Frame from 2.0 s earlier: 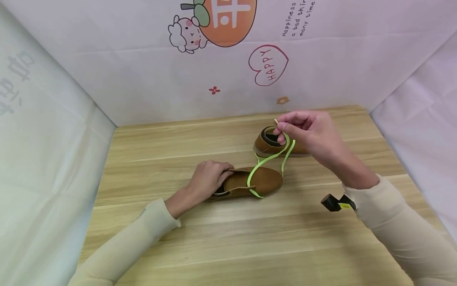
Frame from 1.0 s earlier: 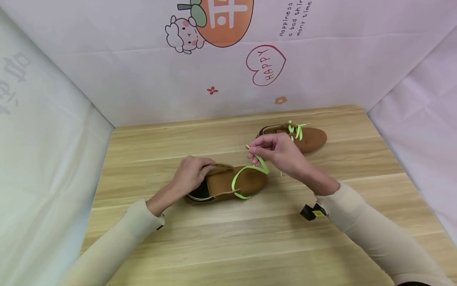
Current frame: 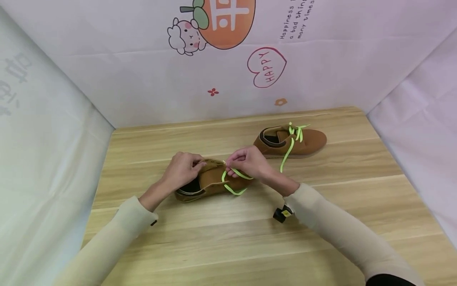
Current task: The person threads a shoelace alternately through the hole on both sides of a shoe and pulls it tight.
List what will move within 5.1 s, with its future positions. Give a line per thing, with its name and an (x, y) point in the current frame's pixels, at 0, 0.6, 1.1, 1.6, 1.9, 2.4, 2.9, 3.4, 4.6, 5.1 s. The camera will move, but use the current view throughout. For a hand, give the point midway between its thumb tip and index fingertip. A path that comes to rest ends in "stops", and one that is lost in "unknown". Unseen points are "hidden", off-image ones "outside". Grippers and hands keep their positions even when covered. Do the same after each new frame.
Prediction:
neon green shoelace: (225, 180) (225, 181) (224, 181) (225, 181) (226, 181) (227, 181) (227, 181) (226, 178) (224, 166) (228, 157)
left hand: (211, 165) (221, 165) (220, 164) (221, 165) (221, 167) (217, 172) (217, 172) (218, 170) (222, 170) (222, 170)
right hand: (231, 165) (229, 170) (228, 167) (226, 165) (225, 163) (223, 166) (223, 168) (230, 159) (246, 108) (270, 87)

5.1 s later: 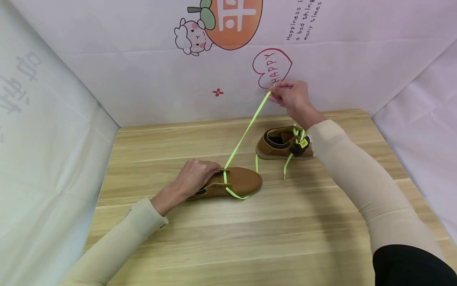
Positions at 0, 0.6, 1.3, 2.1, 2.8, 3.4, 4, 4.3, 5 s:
neon green shoelace: (231, 157) (238, 149) (233, 148) (229, 152) (226, 156) (224, 168) (224, 174) stops
left hand: (225, 170) (225, 169) (224, 166) (218, 164) (220, 186) stops
right hand: (275, 88) (295, 69) (279, 78) (258, 100) (246, 120) (238, 155) (233, 186) (231, 188) (228, 188)

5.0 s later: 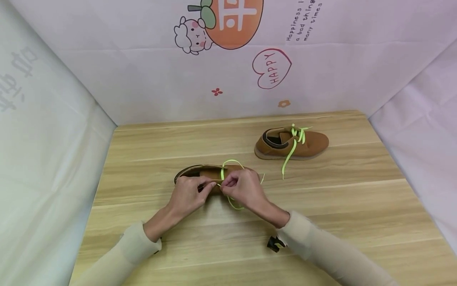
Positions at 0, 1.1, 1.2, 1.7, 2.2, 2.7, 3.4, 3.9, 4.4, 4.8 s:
neon green shoelace: (223, 174) (226, 194) (226, 194) (226, 192) (226, 188) (224, 182) (221, 183) (218, 180) (215, 177) (212, 179)
right hand: (227, 188) (221, 187) (220, 188) (221, 184) (218, 164) (212, 140) (202, 127) (187, 114) (170, 107) (166, 123)

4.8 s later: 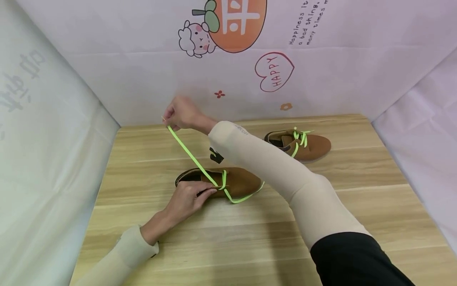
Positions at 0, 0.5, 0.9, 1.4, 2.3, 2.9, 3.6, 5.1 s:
neon green shoelace: (214, 181) (214, 184) (215, 184) (219, 185) (219, 185) (219, 185) (223, 184) (223, 184)
left hand: (221, 191) (221, 191) (221, 191) (221, 191) (222, 188) (217, 182) (210, 167) (217, 169)
right hand: (169, 125) (177, 132) (180, 130) (183, 138) (221, 149) (255, 166) (269, 182) (270, 200)

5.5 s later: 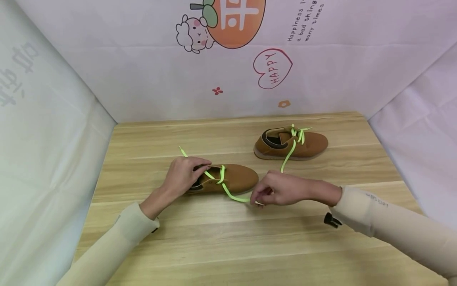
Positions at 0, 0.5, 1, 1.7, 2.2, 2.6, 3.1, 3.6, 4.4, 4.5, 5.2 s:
right hand: (259, 204) (246, 194) (232, 168) (227, 147) (226, 158) (224, 161) (221, 163) (222, 162) (219, 166) (218, 166) (213, 162)

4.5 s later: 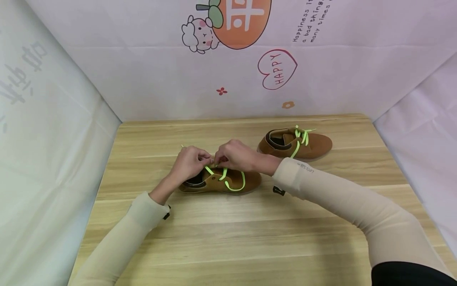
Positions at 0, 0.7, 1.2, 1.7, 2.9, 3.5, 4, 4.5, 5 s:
left hand: (217, 161) (216, 163) (216, 166) (213, 164) (210, 165) (211, 165) (211, 167) (217, 163) (212, 169)
right hand: (221, 166) (216, 162) (209, 160) (200, 164) (203, 165) (203, 167) (206, 164) (212, 165) (218, 161)

